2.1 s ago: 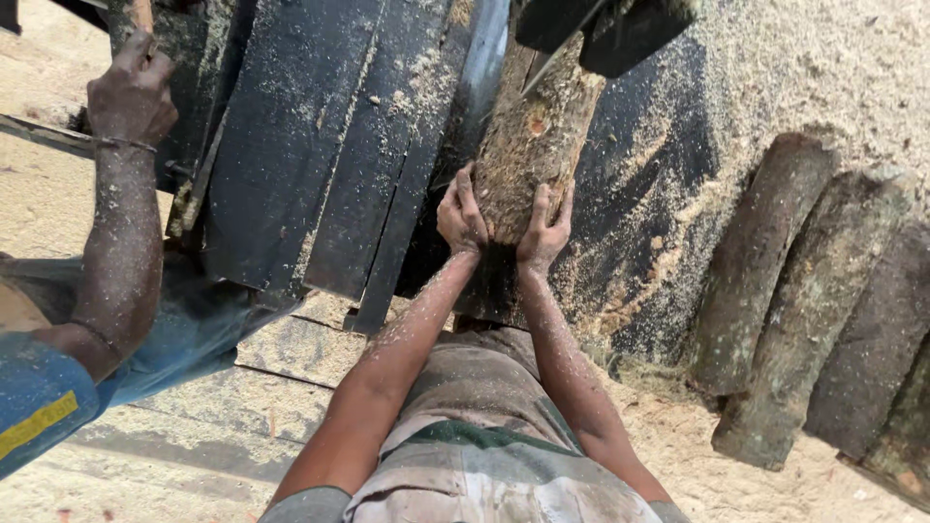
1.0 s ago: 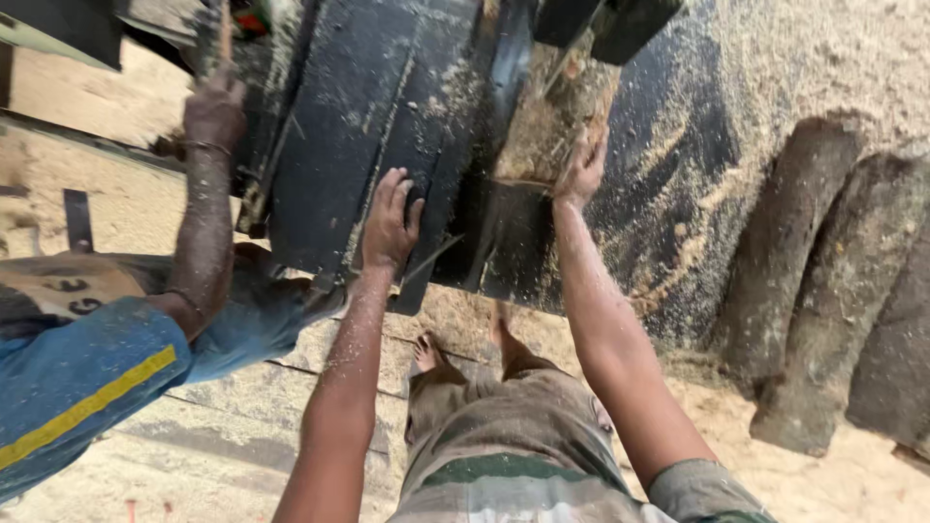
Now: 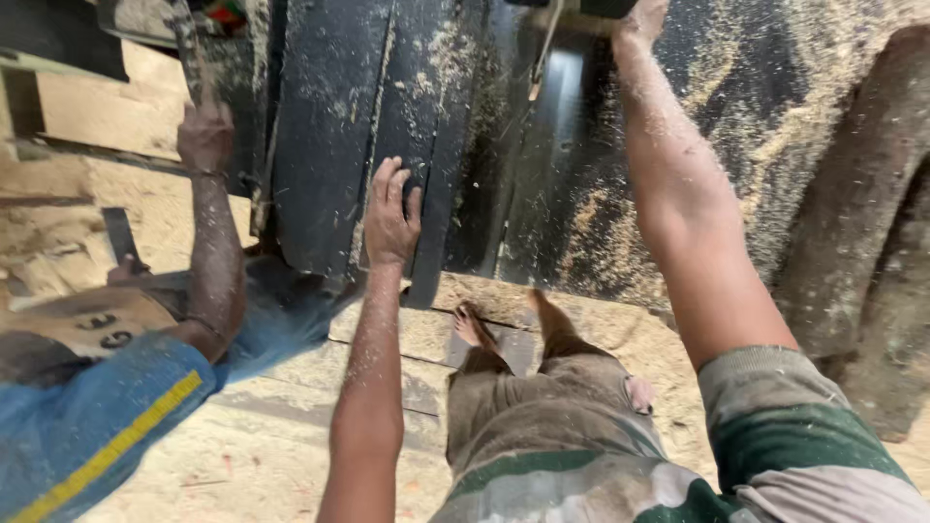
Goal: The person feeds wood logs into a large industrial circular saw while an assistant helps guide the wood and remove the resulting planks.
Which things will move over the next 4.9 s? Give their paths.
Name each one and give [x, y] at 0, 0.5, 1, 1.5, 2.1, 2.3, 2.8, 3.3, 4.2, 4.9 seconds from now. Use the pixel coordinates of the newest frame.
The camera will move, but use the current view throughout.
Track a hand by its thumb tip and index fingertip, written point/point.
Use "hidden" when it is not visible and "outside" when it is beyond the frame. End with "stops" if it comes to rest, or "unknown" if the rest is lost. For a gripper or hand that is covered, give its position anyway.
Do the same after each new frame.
rough log with orange-flecked bark: [590, 56] [621, 57] [655, 57] [675, 236] [687, 256] [612, 286] [547, 293] [571, 240] [583, 135] [552, 183]
left hand: [411, 186]/[401, 170] [413, 258]/[399, 238] [475, 404]/[473, 388] [517, 392]/[515, 382] [579, 318]/[595, 323] [518, 375]/[543, 375] [479, 396]/[489, 405] [533, 376]/[494, 318] [568, 284]/[522, 215] [495, 299]/[482, 272]

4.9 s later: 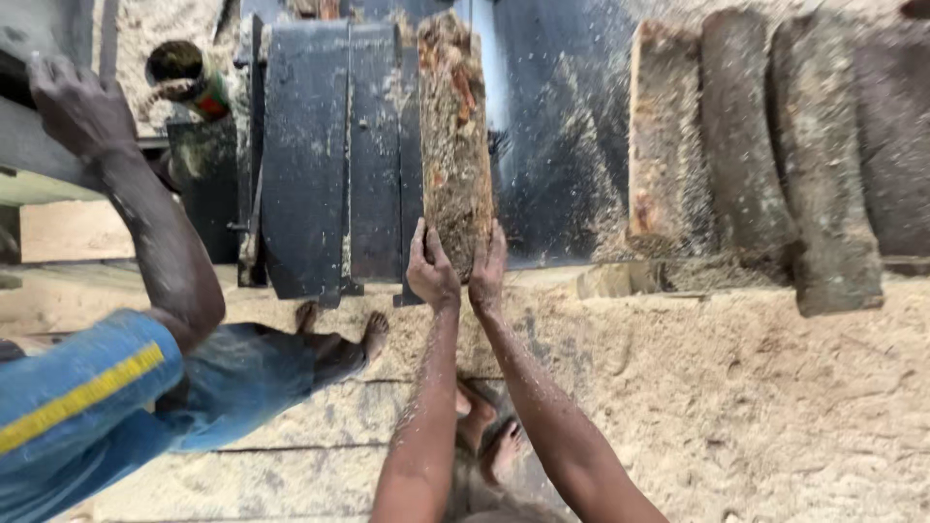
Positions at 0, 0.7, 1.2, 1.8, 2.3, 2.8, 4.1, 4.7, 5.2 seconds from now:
rough log with orange-flecked bark: [455, 142] [453, 104] [447, 85] [451, 98] [449, 122] hidden hidden hidden [613, 105]
split half log slab: [668, 138] [668, 138] [668, 138] [668, 138] [668, 138] [668, 138] [571, 215] [492, 306] [455, 263]
left hand: [430, 229]/[420, 219] [424, 173]/[422, 170] [421, 135]/[418, 135] [424, 113]/[416, 111] [414, 100]/[405, 98] [414, 31]/[407, 37] [394, 337]/[406, 331] [455, 411]/[488, 417] [458, 374]/[476, 384]
right hand: [482, 240]/[495, 222] [484, 196]/[491, 179] [481, 164]/[487, 147] [503, 136]/[494, 126] [563, 223]/[585, 192] [571, 214]/[591, 187] [534, 338]/[583, 295] [480, 393]/[511, 342] [462, 338]/[480, 289]

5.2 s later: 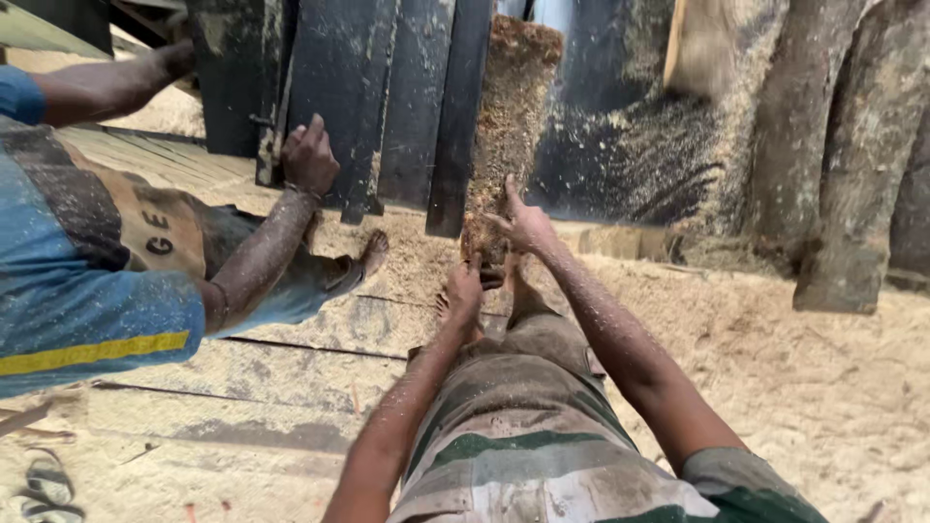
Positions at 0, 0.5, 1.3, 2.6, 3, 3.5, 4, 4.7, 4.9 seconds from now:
rough log with orange-flecked bark: [705, 36] [705, 36] [721, 17] [485, 40] outside outside stops
split half log slab: [509, 138] outside outside hidden hidden hidden hidden hidden hidden
short curved brown log: [796, 116] [796, 116] [796, 116] [796, 116] [796, 116] [796, 116] [796, 116] [763, 49] [768, 69]
left hand: [480, 253]/[494, 266] [496, 98]/[512, 117] [461, 266]/[462, 263] [469, 158]/[477, 186] [495, 45]/[503, 76] [464, 226]/[463, 227] [445, 261]/[445, 255] [466, 279]/[452, 287] [472, 249]/[450, 252]
right hand: [492, 219]/[518, 176] [580, 171]/[583, 160] [653, 90]/[736, 55] [488, 184]/[523, 112] [581, 139]/[613, 99] [905, 152]/[920, 145] [664, 265]/[665, 239] [718, 129]/[789, 107] [725, 124]/[760, 131]

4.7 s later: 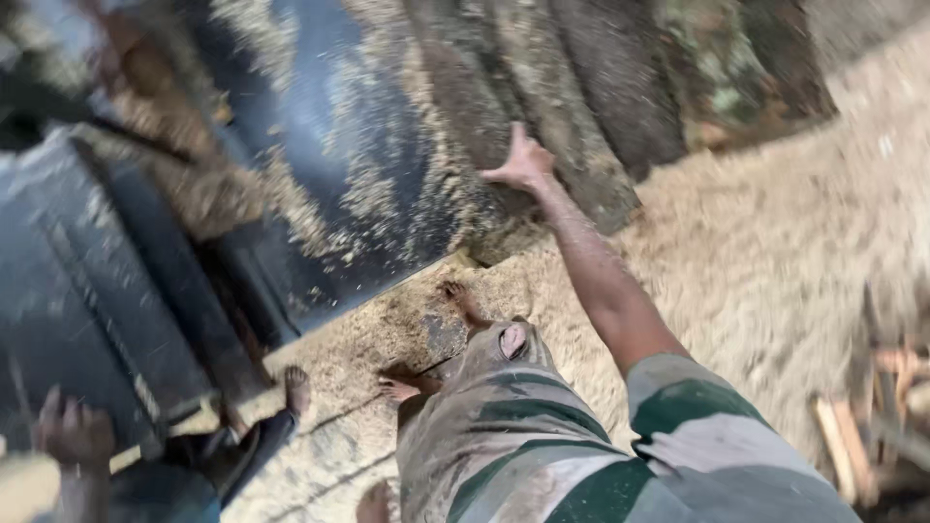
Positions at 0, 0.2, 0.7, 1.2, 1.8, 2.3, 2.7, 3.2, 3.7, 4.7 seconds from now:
short curved brown log: [468, 87] [477, 112] [405, 316] [372, 341] [308, 279] [284, 209] [260, 183] [260, 177] [239, 156] [224, 156]
left hand: [388, 448]/[388, 453] [371, 427]/[361, 433] [455, 432]/[436, 404] [451, 450]/[420, 428] [394, 376]/[373, 356] [367, 308]/[341, 312] [318, 261]/[311, 257] [329, 263]/[320, 288] [299, 231]/[299, 253] [374, 372]/[374, 371]
right hand: [483, 178]/[523, 117] [472, 193]/[512, 159] [431, 430]/[439, 354] [411, 466]/[429, 389] [340, 386]/[353, 320] [327, 301]/[346, 242] [292, 246]/[311, 195] [314, 247]/[337, 220] [268, 222]/[291, 198] [227, 174]/[237, 163]

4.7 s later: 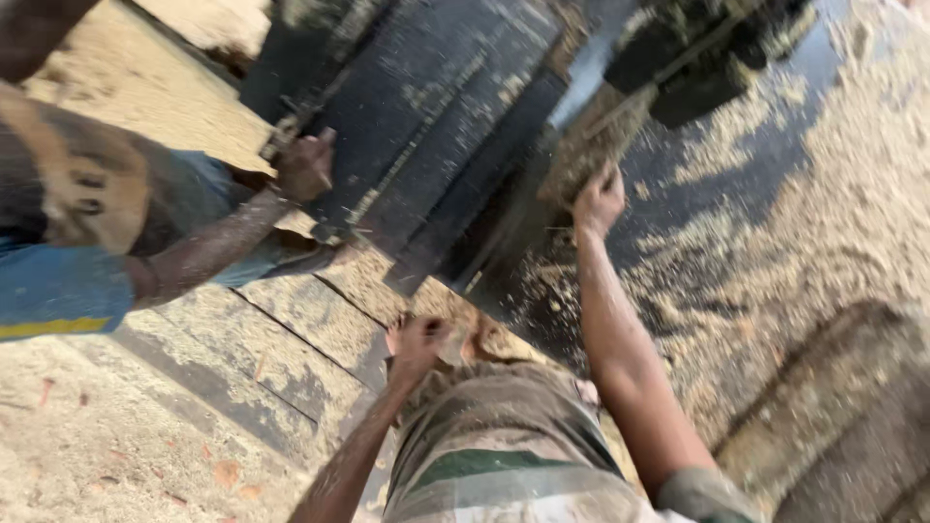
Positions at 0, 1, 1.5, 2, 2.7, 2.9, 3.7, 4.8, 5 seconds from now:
short curved brown log: [599, 138] [575, 282] [563, 356] [521, 335] [541, 285] [548, 261] [587, 196] [629, 171] [624, 161]
left hand: [449, 327]/[442, 322] outside outside [488, 377]/[477, 359] [477, 405]/[458, 325] [494, 374]/[471, 302] [545, 276]/[520, 221] [558, 225]/[550, 198] [483, 293]/[476, 282]
right hand: [607, 164]/[608, 160] [508, 377]/[501, 365] [596, 356]/[605, 350] [491, 362]/[553, 357] [482, 357]/[534, 343] [498, 328]/[550, 316] [568, 236]/[587, 236] [645, 183]/[654, 180] [662, 148]/[665, 146]

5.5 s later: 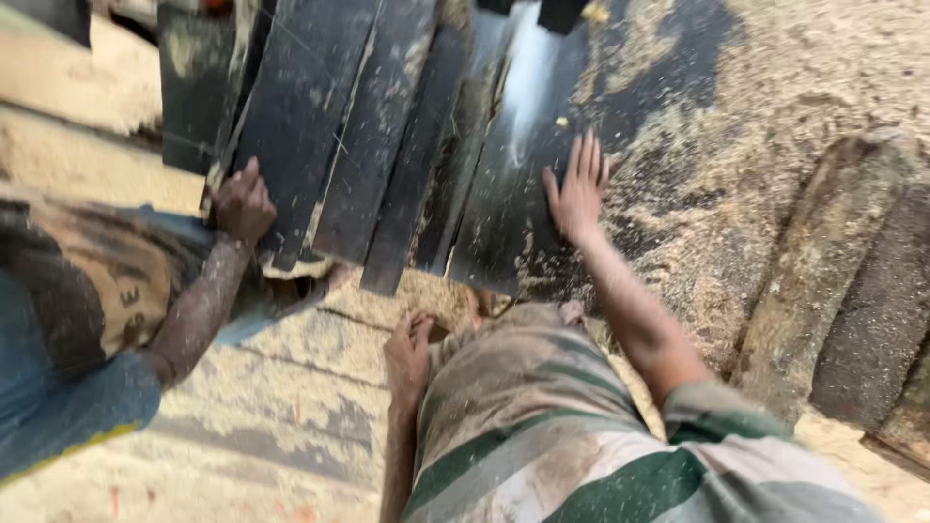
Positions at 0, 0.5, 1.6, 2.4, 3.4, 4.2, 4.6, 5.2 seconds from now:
short curved brown log: [554, 115] [547, 172] [469, 169] [465, 142] hidden hidden hidden hidden
long pale gray-green log: [817, 269] [817, 269] [817, 269] [817, 269] [817, 269] [728, 316] [691, 284] [542, 234]
left hand: [428, 325]/[422, 315] [422, 377]/[419, 352] [413, 267]/[420, 241] [420, 203]/[428, 183] [418, 310]/[419, 299] [434, 357]/[430, 348] [590, 387]/[585, 364] [558, 372]/[551, 355]
right hand: [551, 171]/[591, 139] [568, 217]/[612, 202] [445, 176]/[500, 166] [438, 170]/[481, 172] [509, 265]/[548, 233] [742, 449]/[687, 413] [658, 419]/[691, 414] [566, 362]/[594, 322]

